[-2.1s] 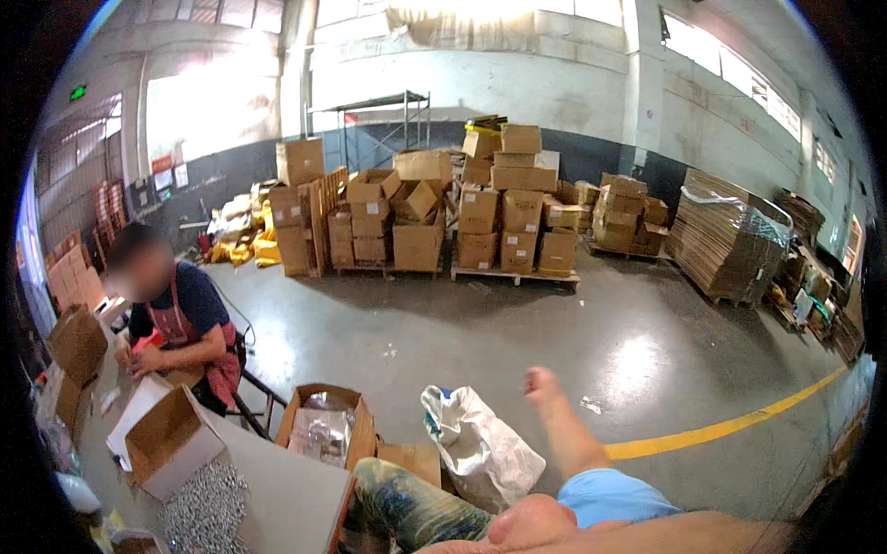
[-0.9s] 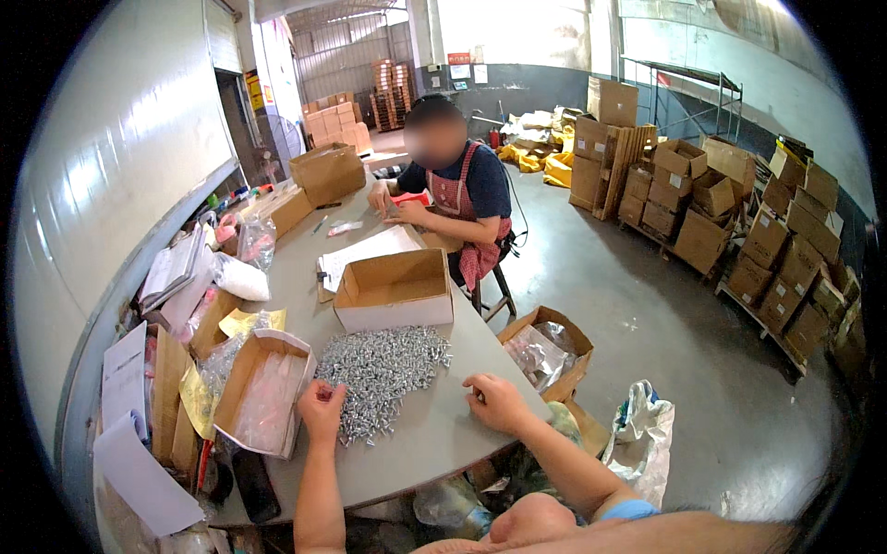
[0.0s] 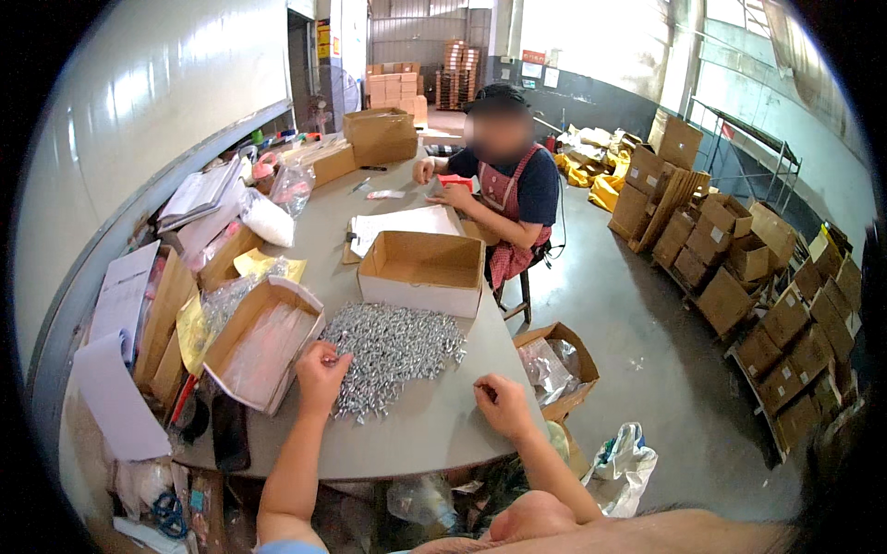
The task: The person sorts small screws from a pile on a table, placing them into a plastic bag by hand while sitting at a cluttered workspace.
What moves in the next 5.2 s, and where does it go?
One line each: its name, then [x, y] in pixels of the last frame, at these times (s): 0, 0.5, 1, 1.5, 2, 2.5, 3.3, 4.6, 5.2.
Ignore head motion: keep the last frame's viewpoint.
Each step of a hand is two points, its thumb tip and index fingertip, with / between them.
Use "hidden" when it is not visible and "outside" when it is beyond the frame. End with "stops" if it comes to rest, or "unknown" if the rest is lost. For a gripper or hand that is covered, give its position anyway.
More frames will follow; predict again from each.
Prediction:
small clear plastic bag: [330, 359] [335, 434] [439, 493] [441, 496] [436, 496] [441, 495] [448, 497] stops
handful of small silver screws: hidden hidden [391, 366] [409, 419] [401, 428] stops
left hand: [347, 358]/[334, 355] [357, 424]/[339, 427] [454, 527]/[450, 519] [462, 521]/[463, 506] [455, 523]/[454, 506] [459, 517]/[459, 509] stops
right hand: [478, 392]/[479, 386] [482, 398]/[480, 390] [389, 402]/[387, 362] [412, 457]/[429, 405] [401, 455]/[407, 406] [399, 389]/[395, 386] [403, 395]/[404, 391] [502, 345]/[501, 337] [407, 415]/[404, 411]

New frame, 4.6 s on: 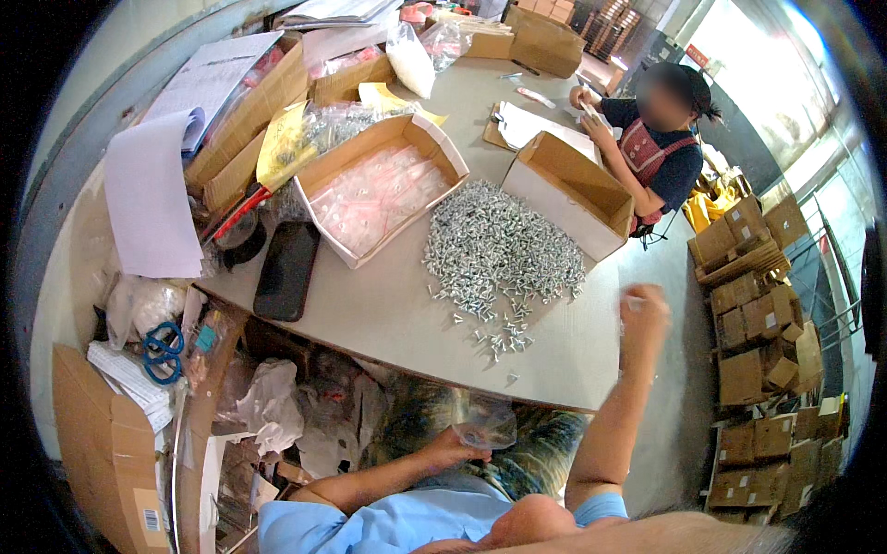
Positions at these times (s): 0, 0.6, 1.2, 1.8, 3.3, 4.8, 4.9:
handful of small silver screws: [504, 338] [504, 338] [504, 338] [504, 338] [515, 347] [509, 356] [509, 366]
right hand: [620, 304]/[623, 296] [504, 326]/[503, 321] [655, 306]/[661, 298] [523, 300]/[521, 295] [524, 357]/[528, 345] [498, 360]/[507, 347] [498, 364]/[507, 355]

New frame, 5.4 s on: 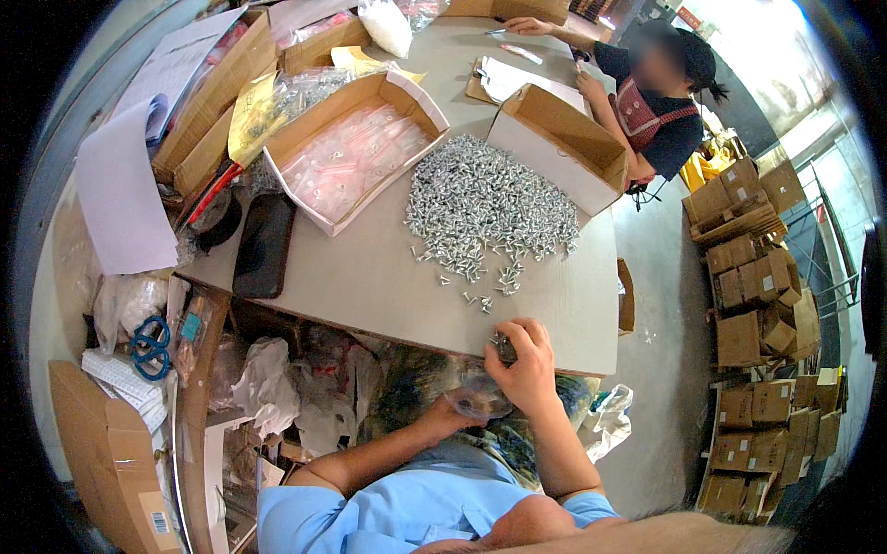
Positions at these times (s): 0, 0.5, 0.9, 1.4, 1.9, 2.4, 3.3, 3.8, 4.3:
right hand: [495, 346]/[502, 330] [492, 313]/[496, 298] [496, 317]/[499, 309] [495, 310]/[495, 303] [632, 290]/[638, 287] [505, 298]/[515, 280] [495, 346]/[496, 335] [517, 290]/[522, 273] [516, 318]/[517, 305]

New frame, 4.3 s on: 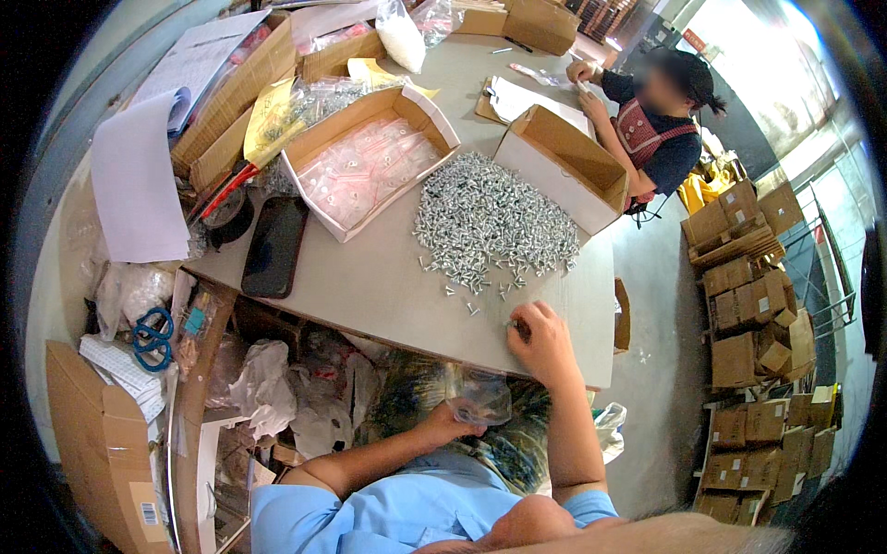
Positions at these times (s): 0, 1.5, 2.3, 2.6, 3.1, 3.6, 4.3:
small clear plastic bag: [480, 399] [477, 399] [483, 417] [481, 406] [490, 390] [511, 314] [502, 234]
handful of small silver screws: hidden [475, 405] [478, 414] [479, 416] [487, 402] [509, 320] [501, 238]
left hand: [483, 430]/[482, 415] [472, 368]/[499, 378] [482, 394]/[482, 395] [484, 374]/[484, 378] [486, 361]/[486, 354] [505, 332]/[509, 291] [491, 232]/[488, 209]
right hand: [515, 331]/[517, 318] [491, 405]/[495, 395] [495, 410]/[494, 402] [493, 385]/[488, 389] [511, 368]/[509, 375] [525, 321]/[521, 312] [515, 237]/[515, 224]

